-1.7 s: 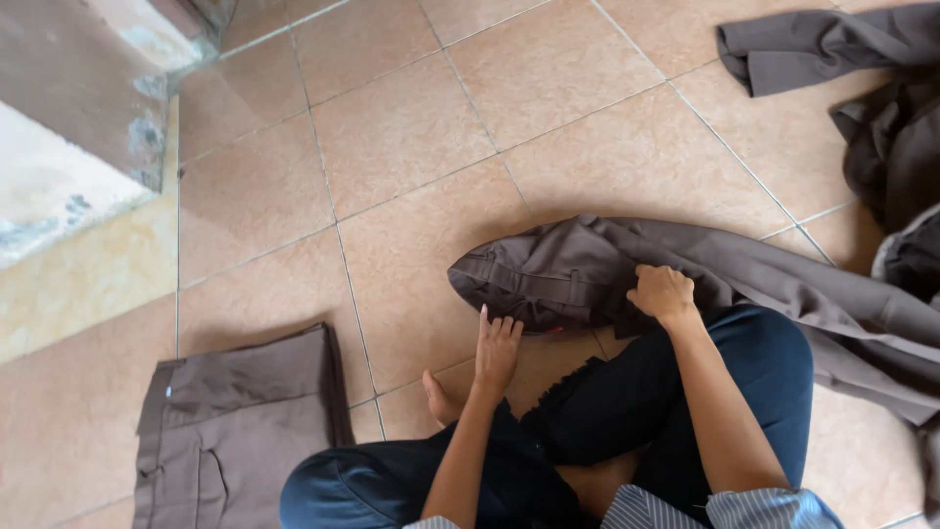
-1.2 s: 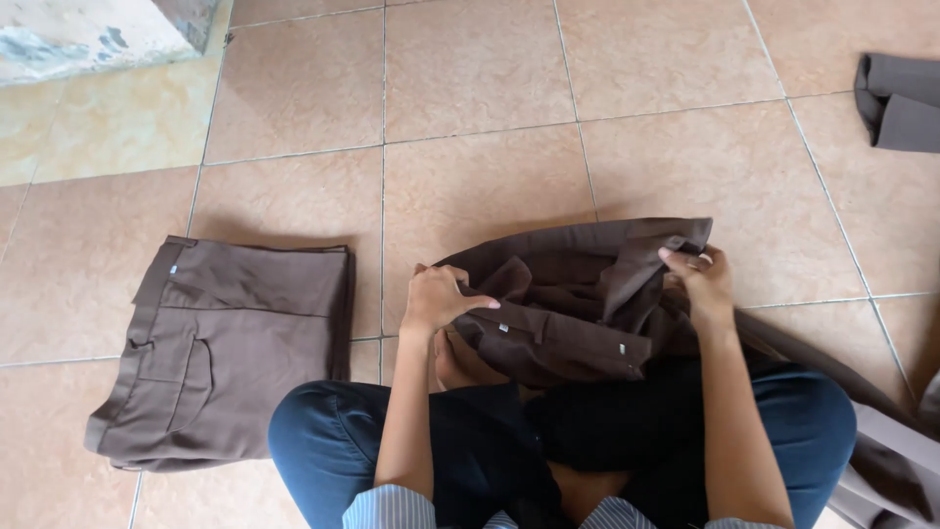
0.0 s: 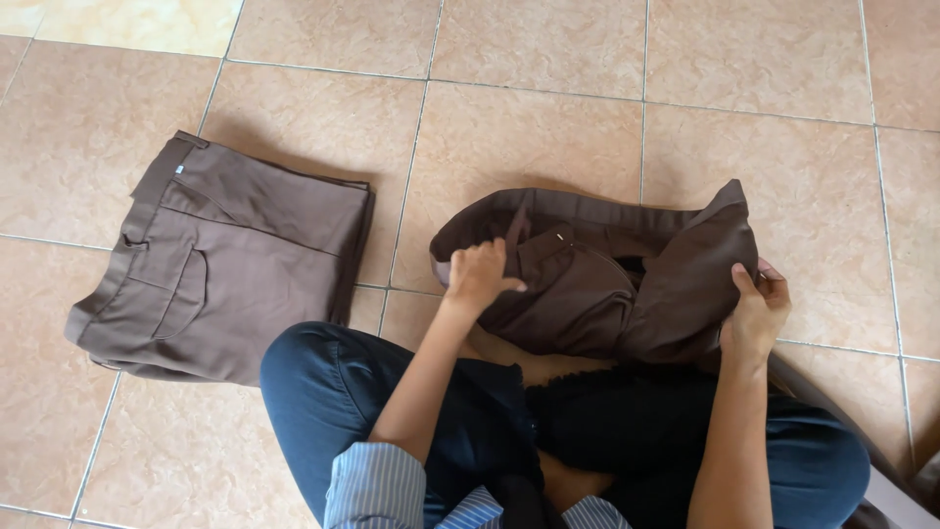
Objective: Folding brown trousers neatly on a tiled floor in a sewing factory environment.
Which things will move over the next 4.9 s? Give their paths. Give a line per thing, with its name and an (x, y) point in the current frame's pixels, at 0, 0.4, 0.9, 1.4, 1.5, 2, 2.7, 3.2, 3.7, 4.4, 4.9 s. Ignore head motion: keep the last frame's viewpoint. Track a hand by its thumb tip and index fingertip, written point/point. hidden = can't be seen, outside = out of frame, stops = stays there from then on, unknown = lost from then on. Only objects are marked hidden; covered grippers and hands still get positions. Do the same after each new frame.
brown trousers: (617, 287) (604, 283) (570, 280) (568, 281) (567, 280) (519, 243) (488, 234) (485, 242) (458, 234) (483, 269) (599, 308)
left hand: (510, 283)/(489, 260) (494, 276)/(488, 251) (486, 270)/(484, 221) (506, 261)/(525, 224) (507, 243)/(515, 228) (274, 161)/(263, 160) (147, 191)/(141, 193) (165, 183)/(164, 187) (157, 197)/(158, 201) (127, 211)/(130, 219) (353, 185)/(330, 179)
right hand: (741, 270)/(754, 260) (642, 289)/(652, 249) (575, 291)/(591, 268) (599, 283)/(598, 272) (586, 289)/(591, 278) (734, 275)/(738, 269) (717, 280)/(722, 258) (601, 338)/(602, 299) (687, 270)/(688, 258) unknown

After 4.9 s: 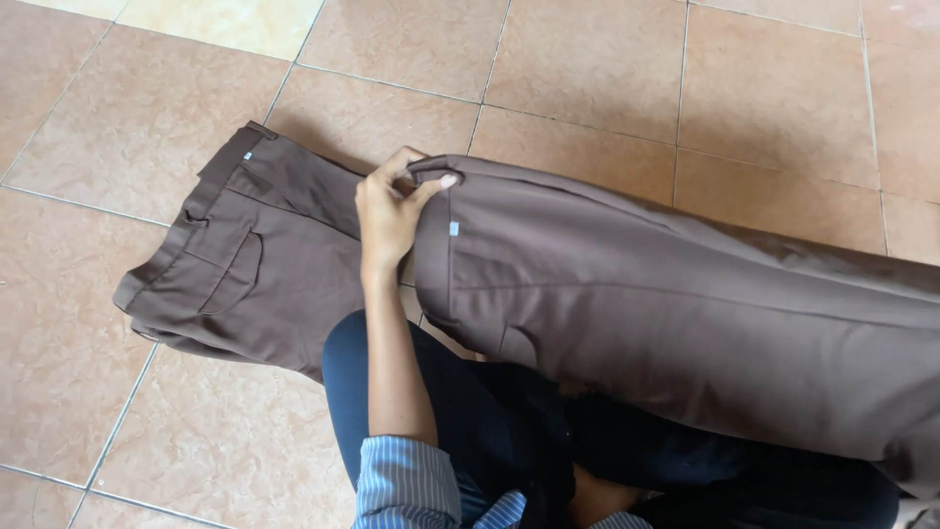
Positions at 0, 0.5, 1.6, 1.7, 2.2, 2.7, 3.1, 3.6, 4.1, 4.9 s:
brown trousers: (676, 316) (707, 172) (636, 253) (641, 247) (630, 252) (629, 246) (580, 247) (612, 243) (656, 294) (677, 302)
left hand: (454, 180)/(435, 172) (420, 192)/(413, 174) (527, 279)/(506, 234) (524, 272)/(501, 231) (514, 264)/(496, 226) (609, 309)/(602, 272) (601, 308)/(600, 272) (614, 306)/(603, 270) stops

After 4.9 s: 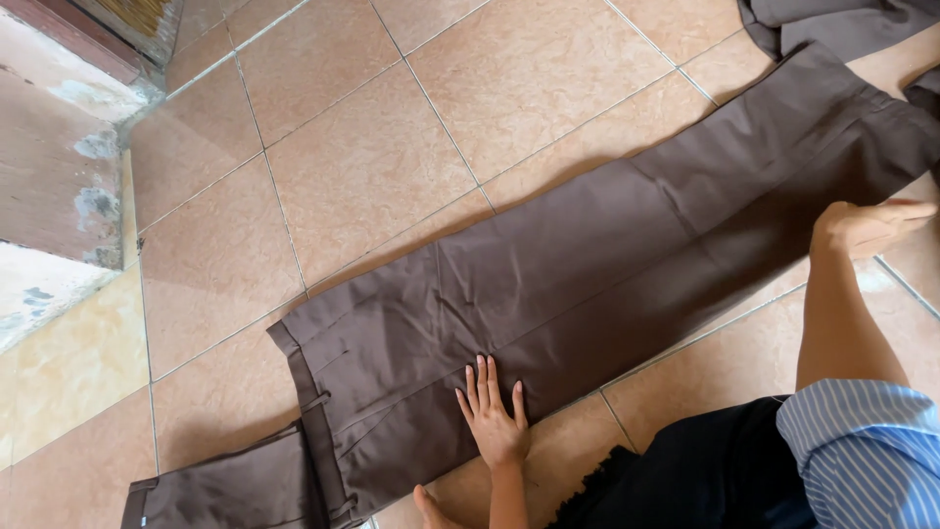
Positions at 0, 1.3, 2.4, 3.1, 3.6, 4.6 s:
brown trousers: (602, 279) (541, 288) stops
left hand: (518, 384)/(489, 359) (520, 378)/(488, 356) (463, 389)/(428, 350) (441, 384)/(405, 352) (491, 377)/(465, 335) (488, 374)/(455, 351)
right hand: (869, 225)/(917, 198) (502, 351)/(480, 326) (509, 352)/(489, 328) (508, 353)/(489, 332) (511, 355)/(491, 332) (505, 353)/(484, 328)

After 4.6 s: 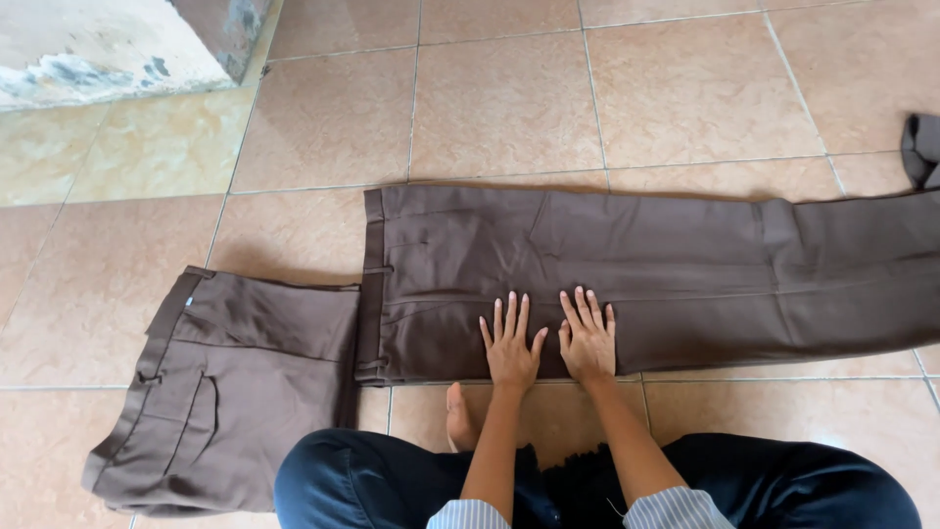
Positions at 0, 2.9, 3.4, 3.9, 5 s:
brown trousers: (646, 279) hidden hidden (672, 300) (588, 281)
left hand: (547, 331)/(527, 298) (645, 362)/(626, 317) (644, 360)/(626, 316) (642, 358)/(622, 315) (668, 360)/(636, 322)

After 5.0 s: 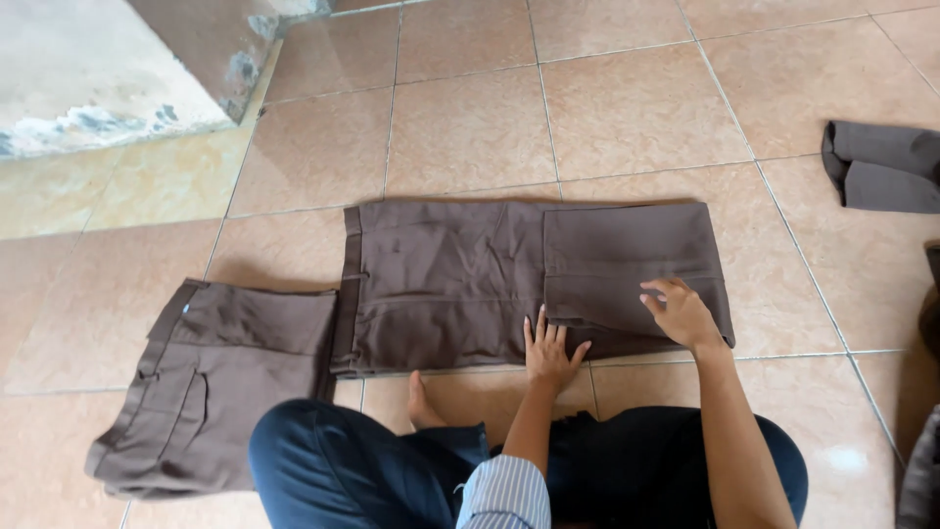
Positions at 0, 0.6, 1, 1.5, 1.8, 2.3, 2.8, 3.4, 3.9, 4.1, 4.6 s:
brown trousers: (536, 279) (536, 279) (536, 284) (543, 272) (587, 280) (583, 288) (553, 295) (565, 304) (557, 272) (564, 279) (572, 281)
left hand: (592, 343)/(567, 313) (601, 371)/(566, 318) (604, 372)/(564, 319) (587, 345)/(551, 311) (635, 378)/(615, 334) (583, 188)/(591, 198) (463, 269)/(439, 257) (478, 291)/(468, 272) (424, 255)/(436, 244) (430, 268)/(451, 289) (494, 291)/(479, 291)
right hand: (648, 299)/(644, 289) (655, 309)/(650, 299) (701, 295)/(733, 285) (719, 305)/(740, 314) (788, 258)/(796, 267) (589, 243)/(597, 235) (541, 298)/(541, 282) (637, 284)/(639, 280) (674, 273)/(659, 264) (674, 304)/(655, 282) (682, 295)/(688, 277)

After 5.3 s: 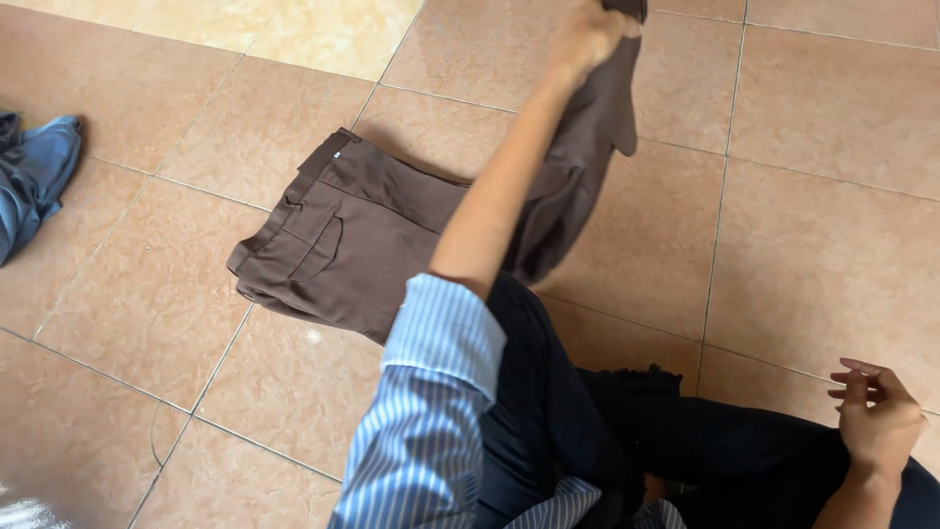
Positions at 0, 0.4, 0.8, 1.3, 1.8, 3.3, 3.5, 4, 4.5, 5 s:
brown trousers: (576, 162) (406, 109) (416, 233) stops
brown trousers: hidden hidden hidden outside outside (792, 335) (803, 328) (739, 346) (741, 348) (802, 356)
left hand: (631, 31)/(618, 30) outside (278, 214)/(224, 185) (722, 267)/(730, 213) (632, 295)/(640, 260) (705, 217)/(729, 193) (711, 207)/(743, 223) (586, 308)/(588, 283) (556, 320)/(579, 267) (698, 288)/(700, 226)
right hand: (859, 380)/(848, 372) (856, 383)/(847, 372) (843, 390)/(834, 377) (854, 401)/(847, 386) outside (723, 309)/(826, 265) (767, 302)/(796, 285) (716, 351)/(719, 338) (701, 322)/(708, 313) (732, 298)/(763, 285)

